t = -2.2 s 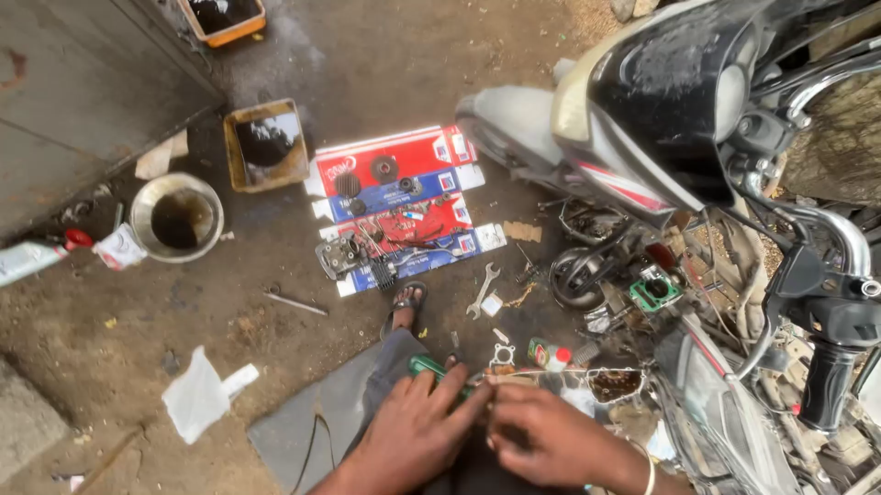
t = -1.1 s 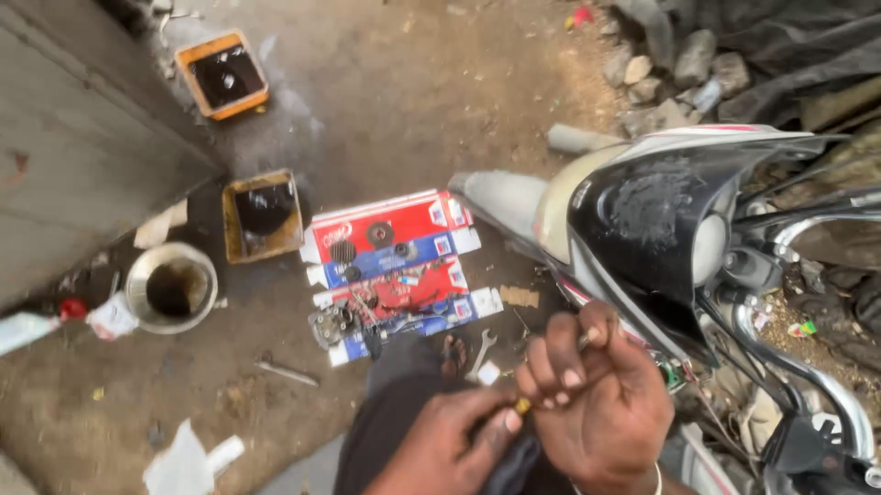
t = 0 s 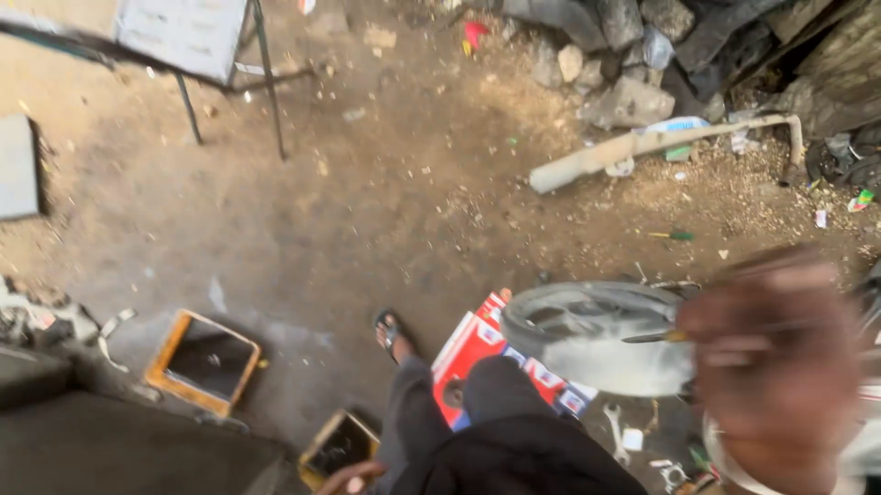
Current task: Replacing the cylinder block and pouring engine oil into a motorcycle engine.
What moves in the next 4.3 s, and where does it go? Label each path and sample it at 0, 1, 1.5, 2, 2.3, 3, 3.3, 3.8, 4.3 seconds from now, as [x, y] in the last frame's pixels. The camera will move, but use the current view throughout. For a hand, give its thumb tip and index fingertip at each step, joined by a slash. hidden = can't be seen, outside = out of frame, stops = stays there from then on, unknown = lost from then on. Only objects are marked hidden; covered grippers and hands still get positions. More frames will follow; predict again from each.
green-handled screwdriver with yellow shaft: [677, 336] [729, 102] [822, 63] outside outside outside outside outside outside
left hand: [369, 479]/[385, 460] [677, 118]/[670, 115] [788, 73]/[777, 91] outside outside outside outside outside outside
right hand: [728, 328]/[739, 343] [763, 90]/[747, 85] outside/[879, 69] outside outside outside outside outside outside

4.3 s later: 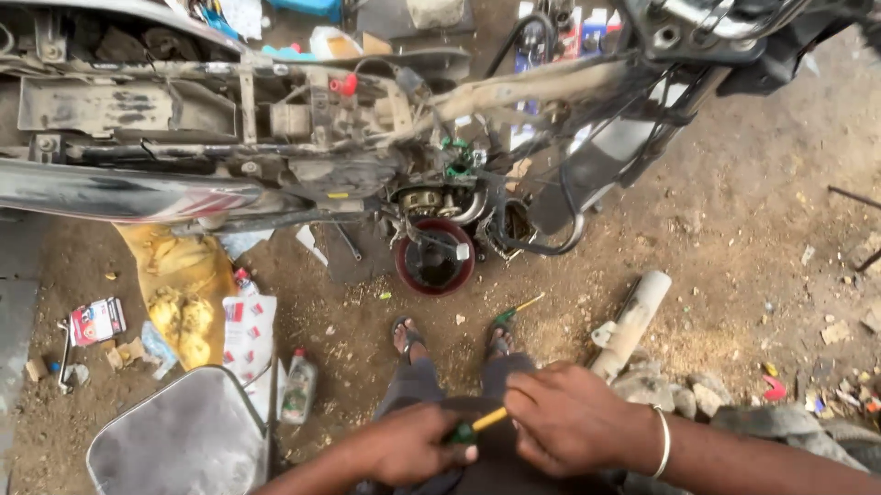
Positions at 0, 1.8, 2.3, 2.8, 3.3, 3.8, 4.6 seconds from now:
green-handled screwdriver with yellow shaft: [489, 418] [462, 226] [478, 176] [482, 200] [516, 209] [551, 218] hidden
thin black clutch cable: hidden [554, 168] [554, 168] [554, 168] [566, 181] [575, 169] [597, 203]
right hand: [521, 432]/[526, 412] [460, 238]/[456, 239] [463, 190]/[465, 191] [468, 206]/[473, 205] [497, 262]/[496, 262] [560, 197]/[564, 184] [561, 211]/[567, 214]

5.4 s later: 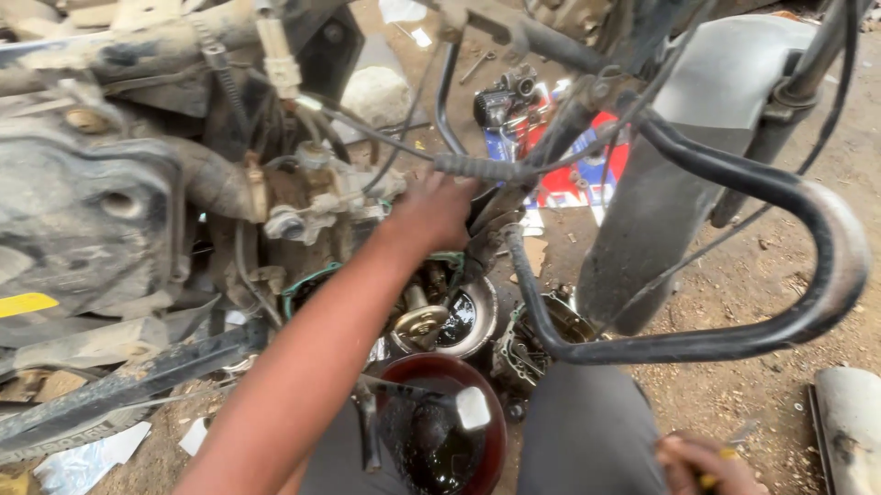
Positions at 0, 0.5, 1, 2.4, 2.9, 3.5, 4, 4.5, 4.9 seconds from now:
green-handled screwdriver with yellow shaft: [716, 465] [596, 385] [466, 297] [427, 279] [433, 274] [437, 268] [438, 270] stops
silver engine piston: [441, 194] [434, 193] [410, 208] [424, 195] [428, 193] [440, 196] [443, 200] [439, 201] [437, 205]
left hand: [454, 228]/[473, 183] [458, 209]/[422, 187] [435, 213]/[409, 204] [425, 230]/[439, 179] [424, 223]/[435, 178] [421, 230]/[442, 174] [423, 226]/[445, 187] [421, 227]/[449, 192] [422, 231]/[464, 198]

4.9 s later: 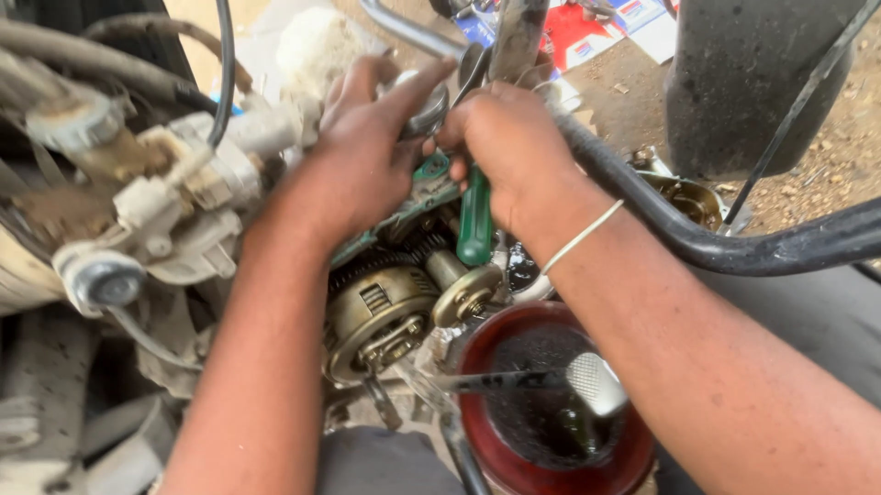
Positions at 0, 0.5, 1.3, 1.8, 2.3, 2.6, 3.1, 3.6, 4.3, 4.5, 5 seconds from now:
green-handled screwdriver with yellow shaft: [476, 199] [483, 201] [480, 211] [473, 219] [477, 213] [487, 214] [512, 265] [498, 247] [483, 258] [481, 267] [503, 267]
silver engine piston: [424, 107] [422, 102] [419, 120] [407, 106] [403, 102] [404, 102] [410, 98] stops
left hand: [410, 149]/[449, 56] [411, 150]/[444, 64] [416, 160]/[435, 73] [394, 153]/[423, 64] [407, 153]/[422, 59] [398, 153]/[425, 60] [410, 146]/[434, 66] [408, 143]/[433, 63] [408, 139]/[428, 61] stops
right hand: [445, 134]/[448, 118] [442, 136]/[448, 124] [435, 147]/[442, 142] [434, 145]/[450, 131] [443, 138]/[442, 120] [458, 141]/[448, 117] [470, 180]/[442, 185] [456, 167]/[428, 170] [439, 175]/[413, 161] [435, 181]/[412, 160] [442, 190]/[430, 181]

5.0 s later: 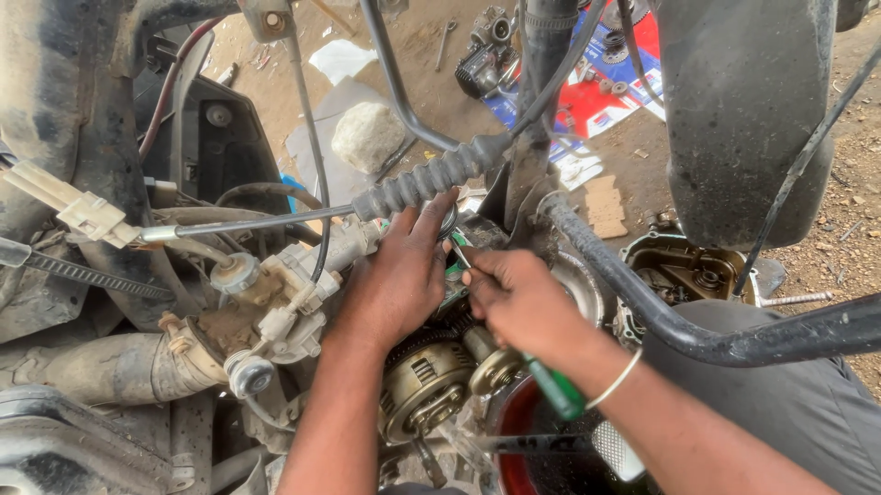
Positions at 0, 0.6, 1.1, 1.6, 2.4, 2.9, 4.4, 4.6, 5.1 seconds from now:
green-handled screwdriver with yellow shaft: [520, 344] [508, 318] [535, 325] [533, 331] [530, 343] [527, 336] [519, 334] [520, 349] [520, 353]
left hand: [442, 250]/[449, 189] [444, 258]/[446, 193] [442, 256]/[446, 189] [442, 259]/[443, 193] [442, 257]/[438, 198] [442, 249]/[436, 195] [441, 245]/[432, 196] stops
right hand: [468, 282]/[458, 273] [487, 293]/[471, 263] [475, 272]/[465, 280] [485, 297]/[464, 250] [477, 274]/[467, 265] [474, 268]/[454, 262] [461, 248]/[449, 265] [455, 248]/[448, 258] [453, 252]/[452, 260]

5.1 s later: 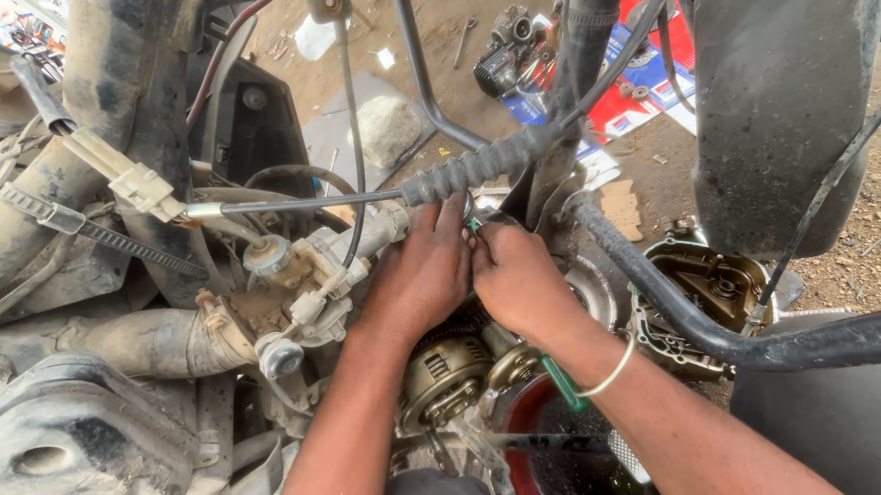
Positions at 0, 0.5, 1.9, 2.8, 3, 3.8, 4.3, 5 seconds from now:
green-handled screwdriver with yellow shaft: [537, 346] [541, 357] [544, 353] hidden hidden [502, 255] [490, 260] [485, 258]
left hand: [465, 239]/[456, 192] [466, 249]/[460, 197] [462, 244]/[459, 208] [464, 246]/[456, 196] [464, 247]/[460, 197] [462, 252]/[461, 200] [459, 249]/[473, 178] [449, 248]/[461, 176]

